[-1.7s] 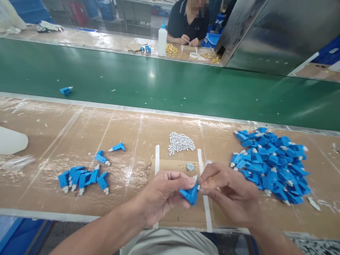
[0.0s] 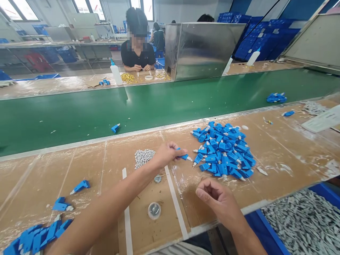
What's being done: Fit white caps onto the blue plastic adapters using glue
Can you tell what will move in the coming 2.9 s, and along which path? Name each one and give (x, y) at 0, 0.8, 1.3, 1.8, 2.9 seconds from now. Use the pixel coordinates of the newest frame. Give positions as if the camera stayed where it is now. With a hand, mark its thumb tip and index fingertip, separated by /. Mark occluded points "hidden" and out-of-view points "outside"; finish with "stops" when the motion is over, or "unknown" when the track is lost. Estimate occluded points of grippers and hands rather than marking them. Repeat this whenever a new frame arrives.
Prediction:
blue plastic adapter: (183, 154) (140, 191) (134, 197) (135, 199) (147, 212)
left hand: (188, 151)/(181, 152) (140, 186)/(142, 187) (134, 195)/(141, 191) (134, 196)/(136, 197) (146, 205)/(149, 212)
right hand: (196, 190)/(200, 197) (157, 209)/(155, 215) (158, 220)/(149, 229) (160, 207)/(160, 210) (158, 206)/(153, 208)

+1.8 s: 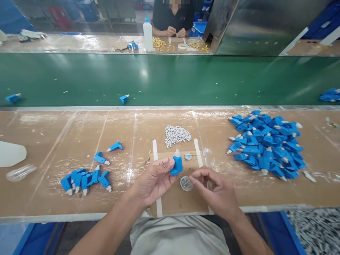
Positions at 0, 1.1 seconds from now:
blue plastic adapter: (176, 164) (187, 179)
left hand: (176, 162)/(177, 164) (187, 173)/(188, 179)
right hand: (194, 178)/(194, 180) (204, 176)/(207, 176)

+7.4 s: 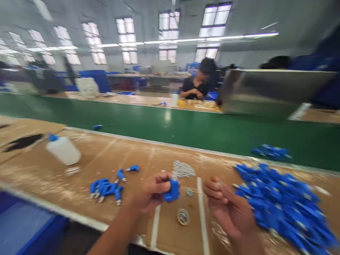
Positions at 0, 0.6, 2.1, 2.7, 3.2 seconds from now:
blue plastic adapter: (172, 191) (191, 193) (195, 196) (196, 203) (189, 199)
small white cap: hidden (235, 194) (201, 194) hidden hidden
left hand: (174, 187)/(180, 186) (190, 188)/(195, 190) (197, 193)/(199, 195) (198, 201)/(199, 201) (197, 198)/(199, 201)
right hand: (212, 178)/(204, 172) (235, 196)/(233, 194) (204, 195)/(201, 197) (203, 205)/(205, 210) (204, 204)/(201, 196)

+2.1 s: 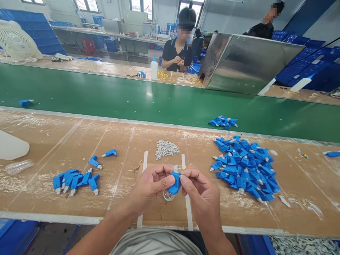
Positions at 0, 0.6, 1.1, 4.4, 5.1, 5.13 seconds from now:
blue plastic adapter: (174, 182) (176, 189) (168, 186) (110, 119) stops
bunch of blue adapters: (223, 123) (223, 123) (223, 123) (223, 123) (181, 102) (182, 102)
left hand: (176, 178)/(178, 178) (178, 187)/(178, 182) (177, 184)/(178, 183) (154, 115)/(152, 111) (176, 115)/(174, 115) (176, 115)/(174, 115)
right hand: (183, 178)/(180, 179) (182, 186)/(184, 190) (184, 185)/(179, 176) unknown

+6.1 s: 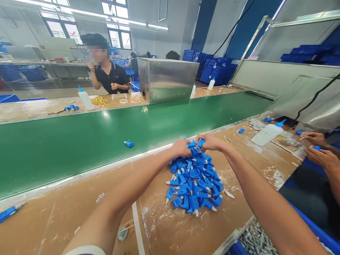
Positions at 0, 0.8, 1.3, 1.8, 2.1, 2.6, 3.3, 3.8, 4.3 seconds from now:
blue plastic adapter: (129, 144) (153, 144) (167, 145) hidden hidden hidden hidden hidden hidden
blue plastic adapter: hidden hidden hidden hidden hidden hidden hidden (172, 225) outside
left hand: (194, 152)/(192, 149) (144, 141)/(140, 138) (174, 143)/(172, 142) (194, 146)/(194, 146) (196, 144)/(196, 144) (185, 145)/(181, 147) (181, 202)/(175, 197) (175, 238)/(176, 230) outside
right hand: (194, 147)/(195, 145) (211, 146)/(210, 147) unknown

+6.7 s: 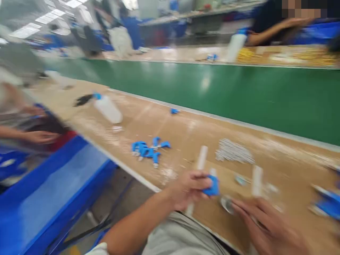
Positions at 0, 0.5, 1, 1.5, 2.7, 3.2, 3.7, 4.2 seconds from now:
blue plastic adapter: (211, 185) (227, 190) (230, 195) (228, 194) (205, 169) (218, 164) (242, 175) (239, 186)
thin wooden glue stick: hidden (257, 196) (248, 192) (242, 193) hidden hidden hidden hidden
small white cap: hidden hidden hidden hidden hidden (252, 159) (253, 172) (253, 185)
left hand: (214, 186)/(215, 182) (228, 187)/(232, 192) (230, 190)/(234, 198) (231, 190)/(233, 197) (206, 165)/(207, 168) (218, 159)/(218, 165) (243, 169)/(247, 174) (245, 176)/(238, 183)

